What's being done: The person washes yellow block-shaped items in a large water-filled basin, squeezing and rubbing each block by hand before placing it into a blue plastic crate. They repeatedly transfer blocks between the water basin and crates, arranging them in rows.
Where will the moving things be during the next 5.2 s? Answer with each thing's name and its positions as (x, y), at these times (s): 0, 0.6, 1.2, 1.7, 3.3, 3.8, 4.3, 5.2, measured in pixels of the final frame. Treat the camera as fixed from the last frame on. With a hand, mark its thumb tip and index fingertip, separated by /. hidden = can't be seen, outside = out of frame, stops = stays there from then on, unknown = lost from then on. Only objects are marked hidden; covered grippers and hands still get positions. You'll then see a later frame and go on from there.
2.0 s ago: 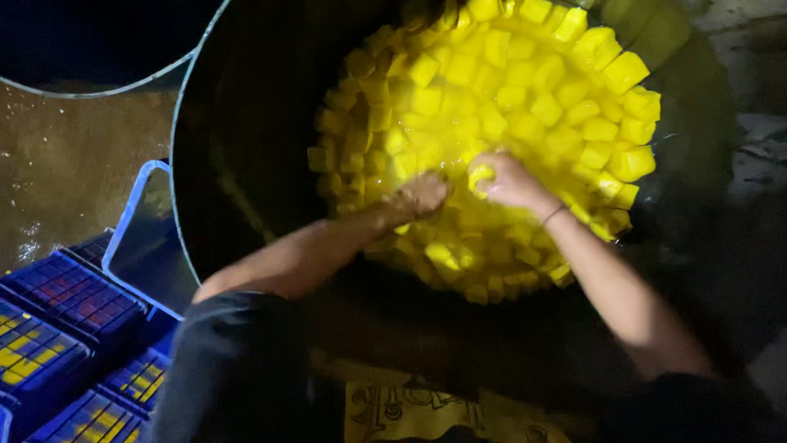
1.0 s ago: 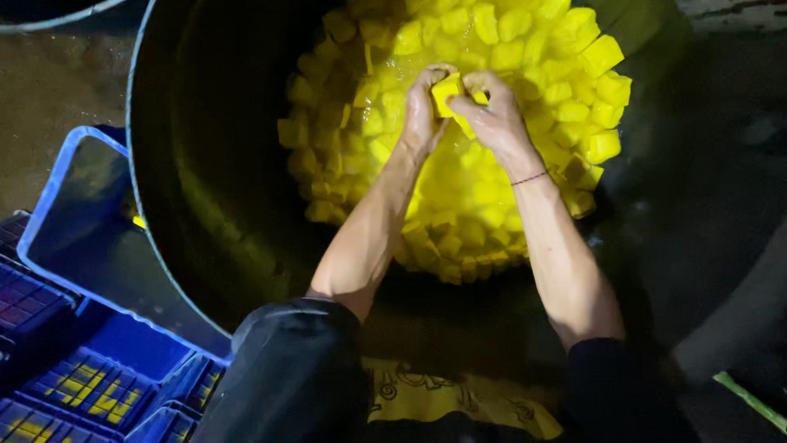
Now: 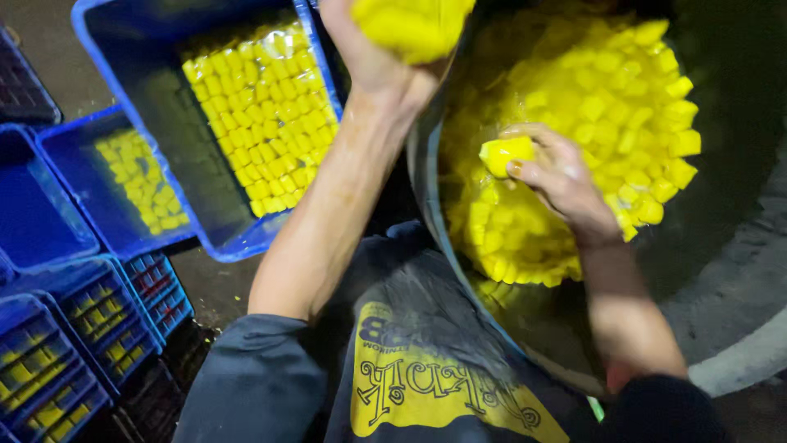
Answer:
stack of yellow tofu blocks: hidden (320, 193) (340, 188) hidden hidden hidden hidden hidden
yellow tofu block: (507, 155) (321, 195) hidden hidden hidden hidden hidden hidden
stack of yellow tofu blocks: hidden hidden hidden hidden (564, 126) (522, 92) (442, 28) (277, 200)
right hand: (507, 172)/(500, 143) (295, 222)/(288, 183) (321, 192)/(332, 176) (560, 197)/(567, 187) (571, 128)/(577, 122) (529, 162)/(532, 165) (518, 170)/(516, 146) (273, 195)/(289, 183)

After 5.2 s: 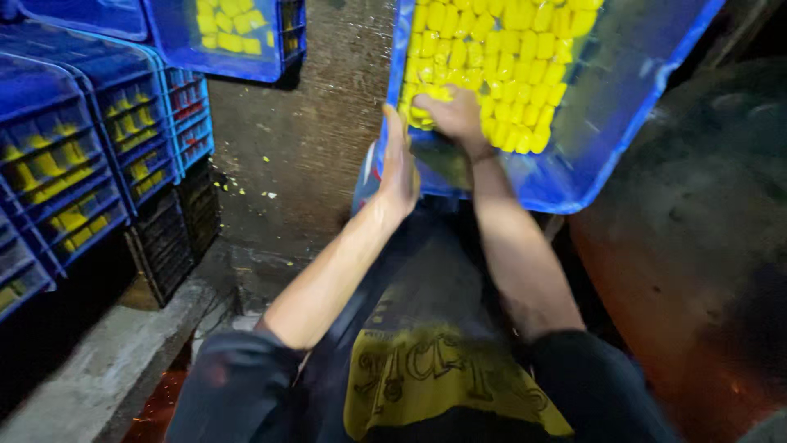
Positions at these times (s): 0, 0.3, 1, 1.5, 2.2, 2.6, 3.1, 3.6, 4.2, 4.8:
stack of yellow tofu blocks: hidden hidden hidden hidden (747, 195) (772, 213) outside (779, 180) (587, 170) (525, 122)
yellow tofu block: hidden hidden hidden hidden hidden hidden hidden outside (588, 171) hidden
left hand: (390, 116)/(419, 108) (442, 85)/(435, 60) outside (622, 208)/(616, 200) (744, 206)/(759, 191) outside outside unknown
right hand: (425, 99)/(442, 90) (420, 101)/(434, 85) (768, 307)/(768, 292) (624, 219)/(632, 213) (772, 210)/outside (775, 217)/(781, 214) (732, 203)/(740, 197) outside (568, 191)/(598, 129) (542, 117)/(554, 97)

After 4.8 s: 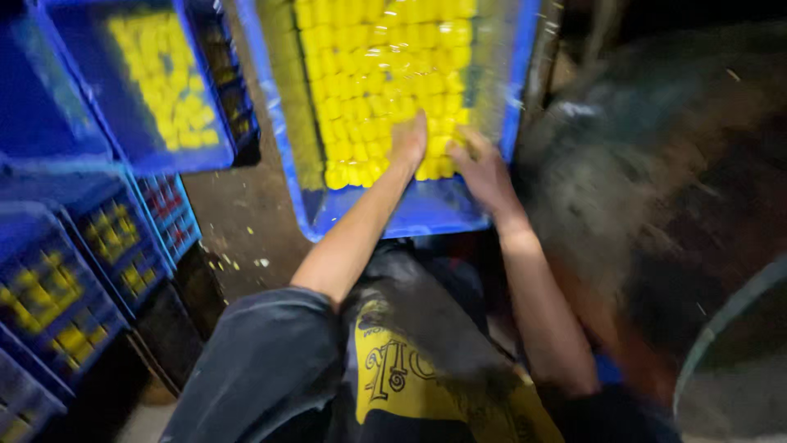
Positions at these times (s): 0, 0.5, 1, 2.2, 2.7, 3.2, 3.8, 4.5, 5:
stack of yellow tofu blocks: hidden hidden hidden (699, 179) outside outside (564, 150) (359, 152) hidden
yellow tofu block: hidden hidden hidden hidden hidden (645, 166) (567, 256) hidden hidden
left hand: (431, 96)/(431, 108) (784, 257)/outside (552, 196)/(554, 187) (711, 156)/(721, 160) outside outside (551, 121)/(583, 107) (328, 143)/(346, 135) (384, 101)/(356, 77)
right hand: (444, 150)/(454, 128) (680, 258)/(689, 248) (581, 218)/(582, 205) (698, 192)/(713, 182) (693, 144)/(696, 131) (620, 168)/(637, 144) (560, 268)/(610, 234) (339, 145)/(352, 119) (428, 202)/(421, 174)

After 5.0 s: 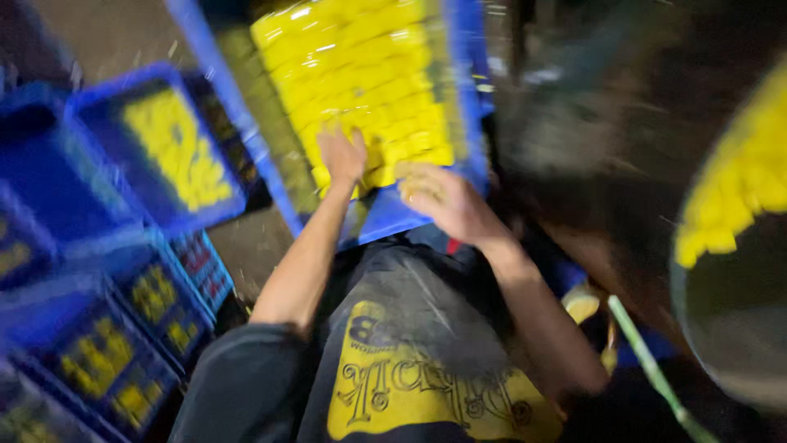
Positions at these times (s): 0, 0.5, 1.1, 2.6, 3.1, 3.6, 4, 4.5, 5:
stack of yellow tofu blocks: hidden hidden hidden hidden (754, 1) (434, 176) (335, 160) (358, 165) hidden
yellow tofu block: hidden hidden hidden hidden (720, 121) (454, 166) hidden hidden hidden
left hand: (363, 118)/(333, 102) (704, 168)/(707, 156) (579, 118)/(581, 113) unknown
right hand: (415, 195)/(404, 171) (646, 196)/(651, 190) (657, 133)/(661, 124) (663, 70)/(659, 60) (719, 149)/(723, 97) (424, 198)/(413, 137) (318, 145)/(337, 119) (354, 144)/(351, 122) (694, 189)/(708, 176)

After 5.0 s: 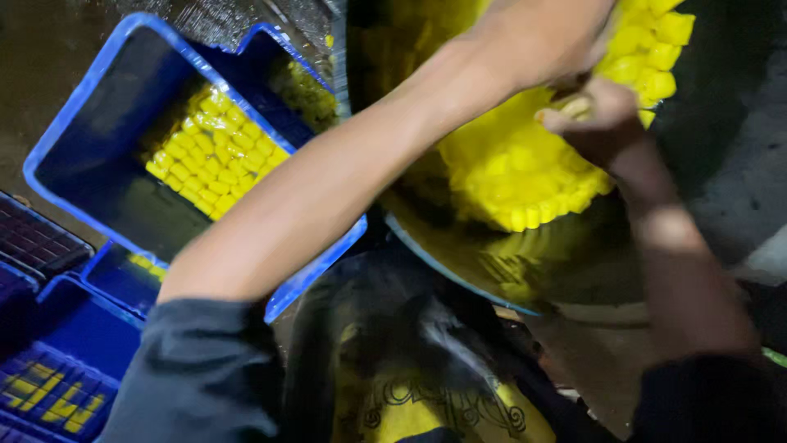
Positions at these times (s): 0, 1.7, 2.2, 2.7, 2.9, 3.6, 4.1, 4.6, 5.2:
stack of yellow tofu blocks: hidden (537, 30) outside outside (243, 114) (264, 196) (276, 202) hidden hidden
yellow tofu block: hidden hidden hidden (453, 86) (330, 185) hidden hidden hidden hidden
left hand: (570, 40)/(565, 26) (508, 6)/outside outside outside (240, 85)/(247, 36) (285, 193)/(266, 182) (286, 193)/(263, 171) (576, 77)/(580, 53) (461, 129)/(467, 116)
right hand: (533, 125)/(544, 106) (531, 33)/(539, 23) (517, 27)/(526, 24) (452, 94)/(438, 71) (336, 200)/(322, 139) (275, 190)/(283, 163) (285, 195)/(284, 173) (532, 142)/(528, 119) (500, 133)/(495, 121)

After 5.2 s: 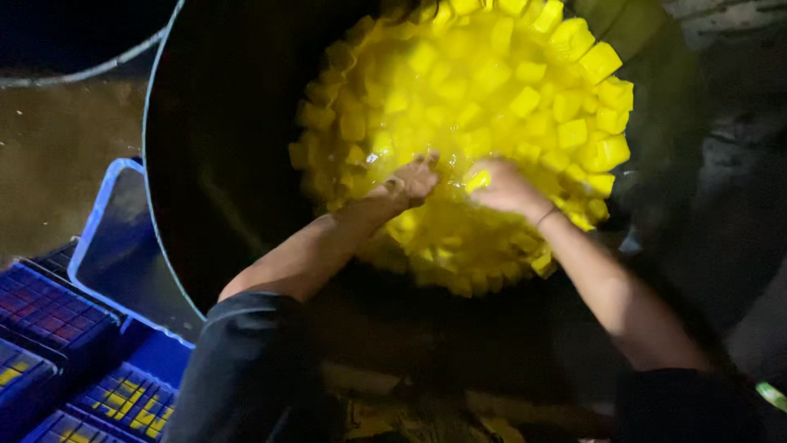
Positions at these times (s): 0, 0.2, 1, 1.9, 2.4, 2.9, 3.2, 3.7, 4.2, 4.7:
stack of yellow tofu blocks: hidden hidden (468, 125) (332, 229) (245, 296) (257, 261) (267, 270) hidden hidden hidden
left hand: (433, 184)/(440, 168) (427, 156)/(432, 138) (449, 94)/(466, 77) unknown
right hand: (471, 187)/(466, 174) (483, 117)/(495, 112) (476, 129)/(481, 106) (414, 184)/(400, 170) (241, 345)/(186, 288) (225, 281)/(236, 257) (220, 277)/(231, 255) (248, 414)/(219, 388) (482, 188)/(484, 159) (448, 100)/(465, 91)

